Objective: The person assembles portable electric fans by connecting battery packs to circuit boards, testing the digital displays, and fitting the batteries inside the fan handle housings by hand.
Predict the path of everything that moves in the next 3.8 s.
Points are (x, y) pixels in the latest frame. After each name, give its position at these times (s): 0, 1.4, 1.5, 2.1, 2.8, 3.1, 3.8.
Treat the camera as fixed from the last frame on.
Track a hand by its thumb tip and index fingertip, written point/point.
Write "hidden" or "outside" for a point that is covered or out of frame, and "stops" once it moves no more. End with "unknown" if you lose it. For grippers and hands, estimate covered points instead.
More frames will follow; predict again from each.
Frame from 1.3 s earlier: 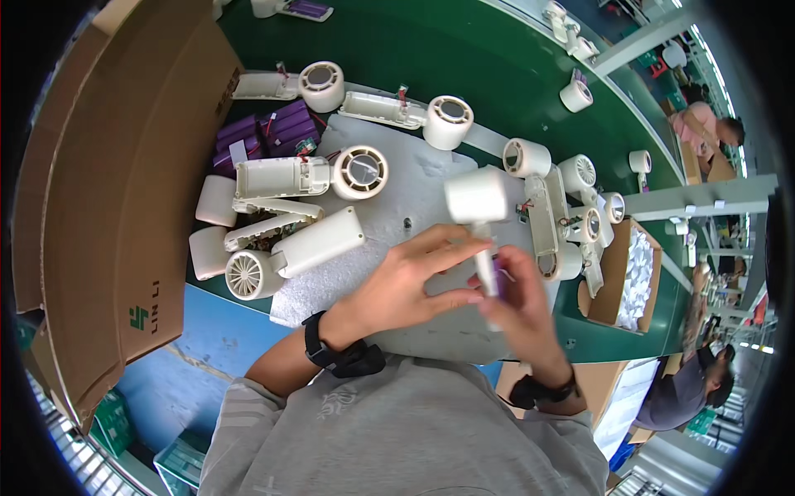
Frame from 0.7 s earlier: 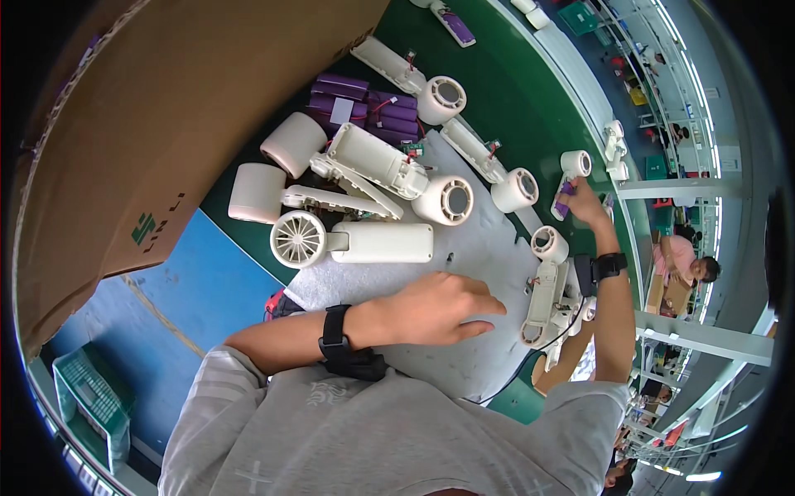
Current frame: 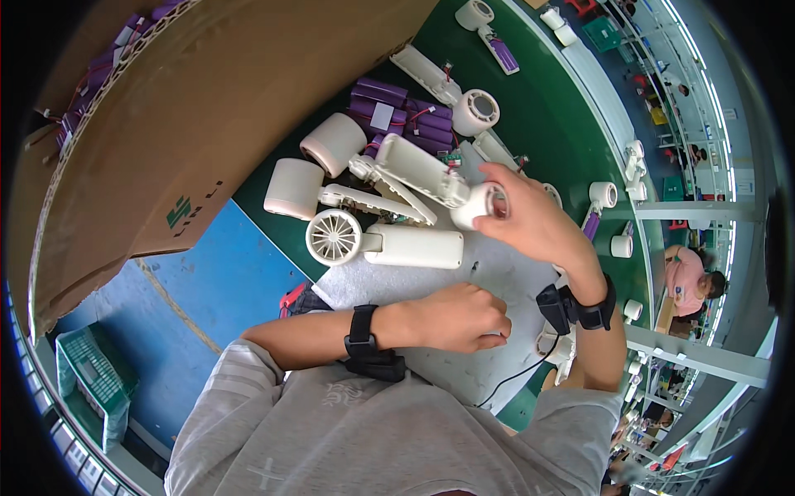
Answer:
white fan with open handle: (445, 184) (506, 309) stops
purple battery pack: hidden (563, 259) (586, 327) (509, 345) (492, 343) (492, 343) (499, 355)
left hand: (494, 342)/(495, 337) (474, 321)/(488, 306) (473, 322)/(484, 307) (472, 317)/(488, 305) (472, 313)/(496, 313) (465, 325)/(484, 322) (485, 326)/(490, 319)
right hand: (480, 228)/(479, 175) (610, 278)/(602, 270) (611, 319)/(608, 305) (486, 331)/(502, 316) (480, 333)/(487, 328) (480, 334)/(488, 327) (476, 347)/(479, 344)

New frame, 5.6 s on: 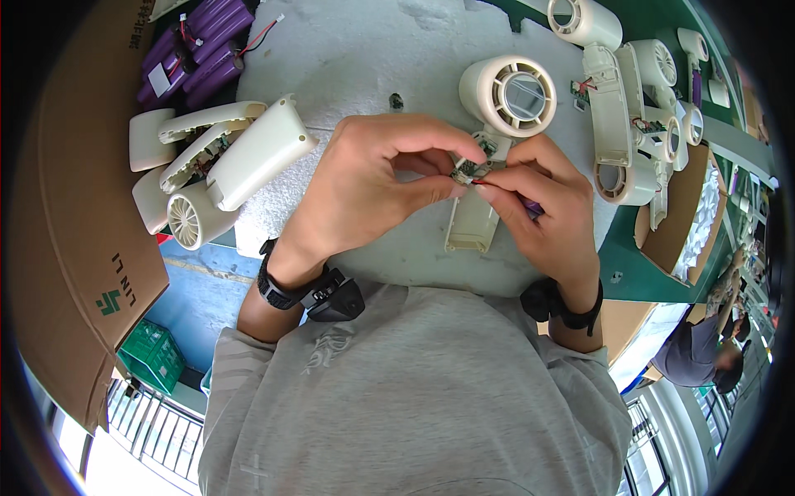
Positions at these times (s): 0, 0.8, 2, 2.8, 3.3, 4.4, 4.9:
purple battery pack: (532, 207) (531, 205) (533, 203) (536, 204) (535, 206) (518, 204) (513, 191)
left hand: (455, 187)/(476, 155) (445, 177)/(492, 138) (457, 185)/(488, 144) (459, 189)/(490, 145) (467, 182)/(496, 136) (447, 182)/(486, 163) (449, 170)/(483, 154)
right hand: (482, 192)/(484, 177) (487, 180)/(501, 132) (494, 178)/(505, 151) (497, 179)/(503, 156) (500, 174)/(504, 149) (524, 226)/(535, 221) (519, 233)/(522, 222)

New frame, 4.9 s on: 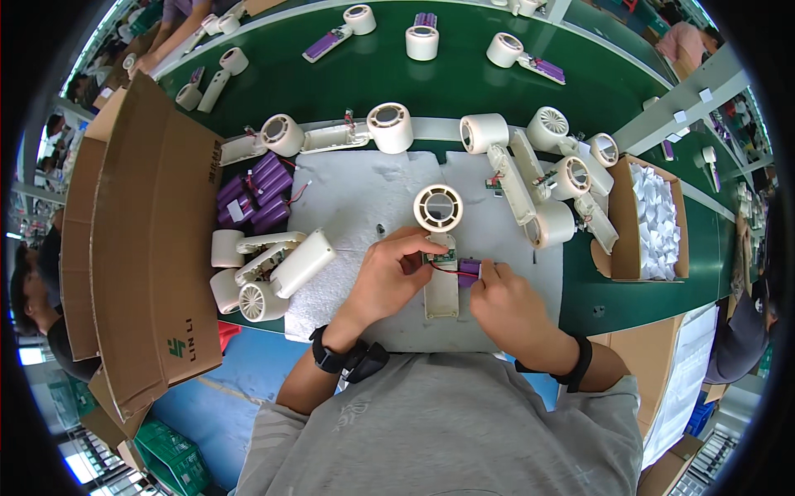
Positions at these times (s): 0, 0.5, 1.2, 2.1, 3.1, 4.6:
white fan with open handle: (440, 249) (439, 249) (442, 249) (442, 249) (445, 250) (491, 70)
purple battery pack: (473, 273) (475, 272) (487, 276) (465, 319) (449, 294) hidden
left hand: (425, 269)/(442, 251) (426, 270)/(443, 252) (428, 273)/(445, 254) (440, 276)/(451, 254) (439, 282)/(451, 253) (450, 276)/(446, 233)
right hand: (491, 304)/(490, 295) (485, 288)/(489, 283) (642, 226)/(649, 211) (471, 355)/(449, 287) (459, 324)/(454, 290) (512, 89)/(508, 69)

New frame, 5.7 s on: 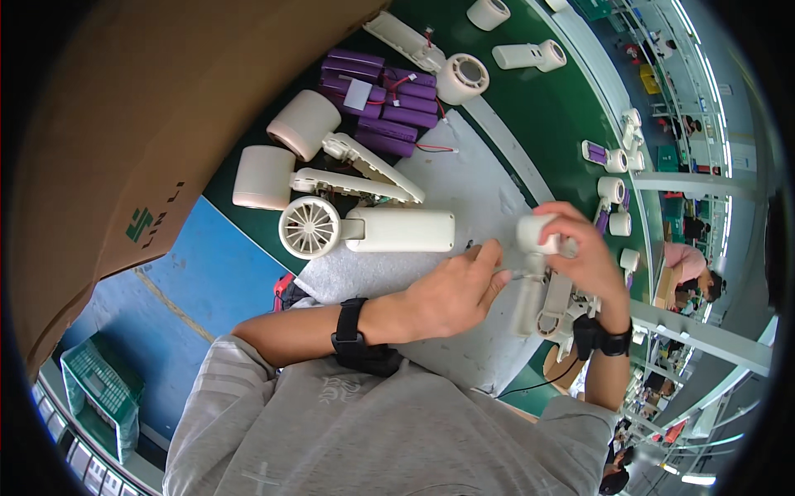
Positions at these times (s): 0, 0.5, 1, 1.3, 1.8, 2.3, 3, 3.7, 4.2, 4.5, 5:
white fan with open handle: (534, 263) (496, 275) (498, 271) (497, 270) (489, 268) stops
purple battery pack: (385, 136) (385, 133) (630, 258) (556, 338) (529, 310) (532, 312) (513, 316) (511, 312) (512, 313) (517, 312) (517, 305)
left hand: (501, 294)/(492, 266) (477, 289)/(491, 263) (468, 280)/(488, 275) (461, 284)/(486, 282) (466, 284)/(484, 270) (480, 293)/(487, 278) (478, 291)/(487, 282) (466, 290)/(490, 269) (466, 295)/(493, 279) (469, 290)/(501, 272) (471, 281)/(492, 267)
right hand: (546, 255)/(541, 228) (441, 155)/(439, 136) (617, 235)/(610, 220) (569, 292)/(558, 298) (512, 290)/(524, 274) (503, 294)/(503, 287) (485, 296)/(492, 283) (480, 297)/(484, 289) (482, 296)/(488, 289) (485, 293)/(493, 284) (481, 288)/(508, 268)

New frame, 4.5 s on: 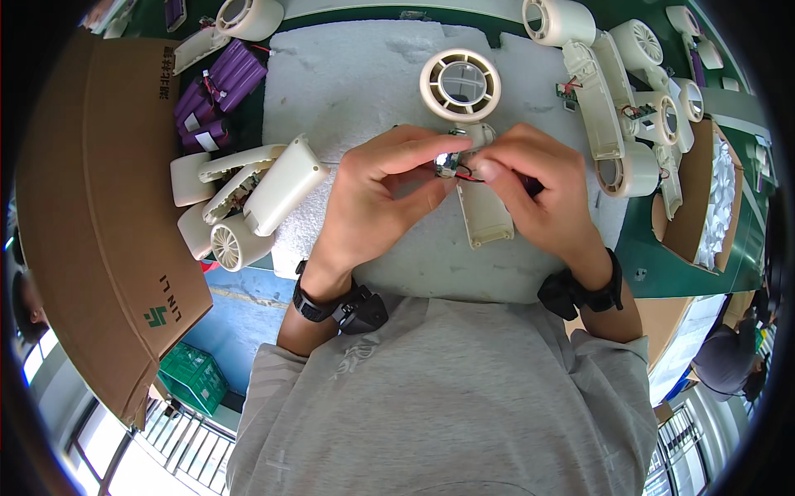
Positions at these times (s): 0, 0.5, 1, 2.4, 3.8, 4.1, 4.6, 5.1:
purple battery pack: (532, 185) (516, 176) (511, 178) (516, 173) (510, 187) (524, 178) (538, 205) (522, 199)
left hand: (444, 187)/(465, 141) (439, 174)/(451, 142) (441, 173)/(455, 151) (451, 184)/(444, 174) (454, 179)/(457, 138) (452, 173)/(479, 154) (448, 182)/(478, 158) (450, 186)/(479, 163)
right hand: (475, 178)/(474, 162) (466, 174)/(469, 131) (470, 172)/(465, 127) (476, 155)/(487, 142) (477, 162)/(475, 145) (483, 179)/(498, 153) (532, 212)/(538, 155) (531, 213)/(535, 203)

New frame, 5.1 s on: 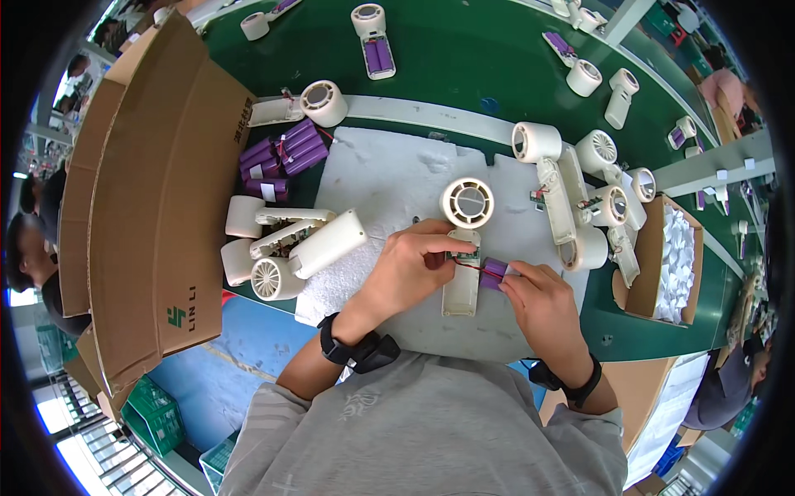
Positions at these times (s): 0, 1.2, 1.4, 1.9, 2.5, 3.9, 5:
white fan with open handle: (463, 244) (458, 243) (467, 240) (468, 242) (469, 243) (472, 243) (479, 181)
purple battery pack: (501, 275) (508, 277) (508, 277) (500, 301) (483, 317) (469, 288) (477, 226)
left hand: (447, 267)/(470, 249) (440, 260)/(460, 242) (451, 259)/(472, 237) (449, 263)/(472, 241) (461, 266)/(476, 247) (459, 293)/(477, 247) (465, 260)/(467, 214)
right hand: (508, 290)/(511, 281) (542, 287)/(545, 273) (670, 272)/(678, 262) (505, 308)/(490, 255) (486, 341)/(478, 278) (470, 317)/(479, 292) (485, 253)/(489, 207)

